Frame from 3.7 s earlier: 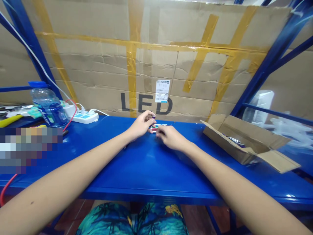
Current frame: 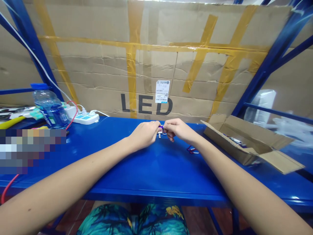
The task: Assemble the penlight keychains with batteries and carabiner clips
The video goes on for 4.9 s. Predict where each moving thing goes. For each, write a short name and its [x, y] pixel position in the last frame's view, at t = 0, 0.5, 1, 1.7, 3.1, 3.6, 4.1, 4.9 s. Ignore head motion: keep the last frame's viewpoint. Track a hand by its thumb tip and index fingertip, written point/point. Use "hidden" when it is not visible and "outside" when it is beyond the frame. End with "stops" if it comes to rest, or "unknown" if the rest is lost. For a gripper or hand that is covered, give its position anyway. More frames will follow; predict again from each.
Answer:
small carabiner clip: [191, 149] [191, 149] [191, 149] [191, 148] [166, 131] [165, 131] [167, 127] [164, 128]
right hand: [164, 127]/[168, 132] [163, 127]/[167, 132] [163, 128]/[168, 131] [187, 140]/[195, 145] [166, 132]/[165, 134] [168, 130]/[168, 135] [169, 127]/[168, 133] [164, 129]/[165, 135]

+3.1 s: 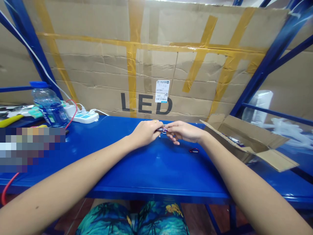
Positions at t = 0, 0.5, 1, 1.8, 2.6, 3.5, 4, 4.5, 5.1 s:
blue-purple penlight keychain: [160, 129] [161, 130] [162, 126] [161, 126] [159, 123] [164, 126] [166, 125] [164, 125] [165, 122]
left hand: [159, 130]/[161, 130] [158, 131]/[160, 132] [161, 127]/[161, 126] [162, 127]/[161, 128] [155, 124]/[158, 123] [156, 112]/[157, 118] [142, 103]/[156, 115] stops
right hand: [166, 131]/[165, 133] [167, 129]/[168, 134] [169, 126]/[167, 132] [164, 128]/[165, 134] [168, 122]/[168, 129] [166, 127]/[171, 127] [167, 124]/[170, 125] [167, 126]/[168, 128] [168, 121]/[170, 125]

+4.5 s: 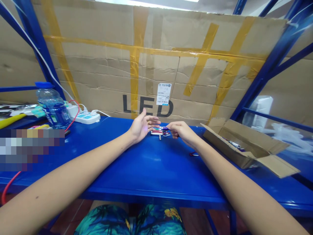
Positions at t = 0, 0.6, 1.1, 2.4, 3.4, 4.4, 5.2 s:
left hand: [145, 106]/[159, 120] [146, 107]/[159, 120] [147, 107]/[158, 119] [148, 108]/[159, 120] [148, 109]/[159, 120] [148, 108]/[159, 120] [159, 130]/[162, 129]
right hand: [168, 128]/[169, 131] [169, 124]/[171, 128] [169, 126]/[173, 131] [168, 126]/[171, 132] [168, 125]/[168, 130] [168, 125]/[167, 130] [167, 135]/[166, 130]

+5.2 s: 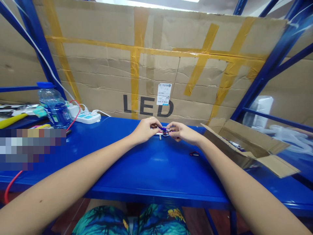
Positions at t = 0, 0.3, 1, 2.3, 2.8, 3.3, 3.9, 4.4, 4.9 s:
blue-purple penlight keychain: [163, 129] [162, 122] [158, 123] [159, 123] [159, 123] [157, 125] stops
red penlight keychain: hidden [128, 145] [128, 145] [128, 145] [128, 145] [128, 145] [137, 143] [173, 134] [170, 136]
left hand: [159, 129]/[162, 129] [157, 122]/[159, 122] [154, 123]/[156, 123] [154, 125]/[155, 125] [156, 124]/[157, 125] [137, 130]/[136, 129] [138, 139]/[139, 139] [161, 138]/[159, 141] [160, 141]/[161, 141]
right hand: [167, 135]/[166, 130] [169, 123]/[163, 123] [167, 123]/[160, 125] [172, 125]/[165, 127] [172, 125]/[164, 125] [166, 126]/[162, 129] [137, 152]/[139, 152] [174, 136]/[172, 135] [170, 139]/[169, 137]

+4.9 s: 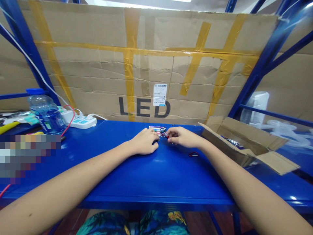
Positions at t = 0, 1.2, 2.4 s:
red penlight keychain: [168, 137] [160, 137] [161, 137]
left hand: [158, 143]/[158, 143] [155, 146]/[153, 148] [157, 144]/[158, 146]

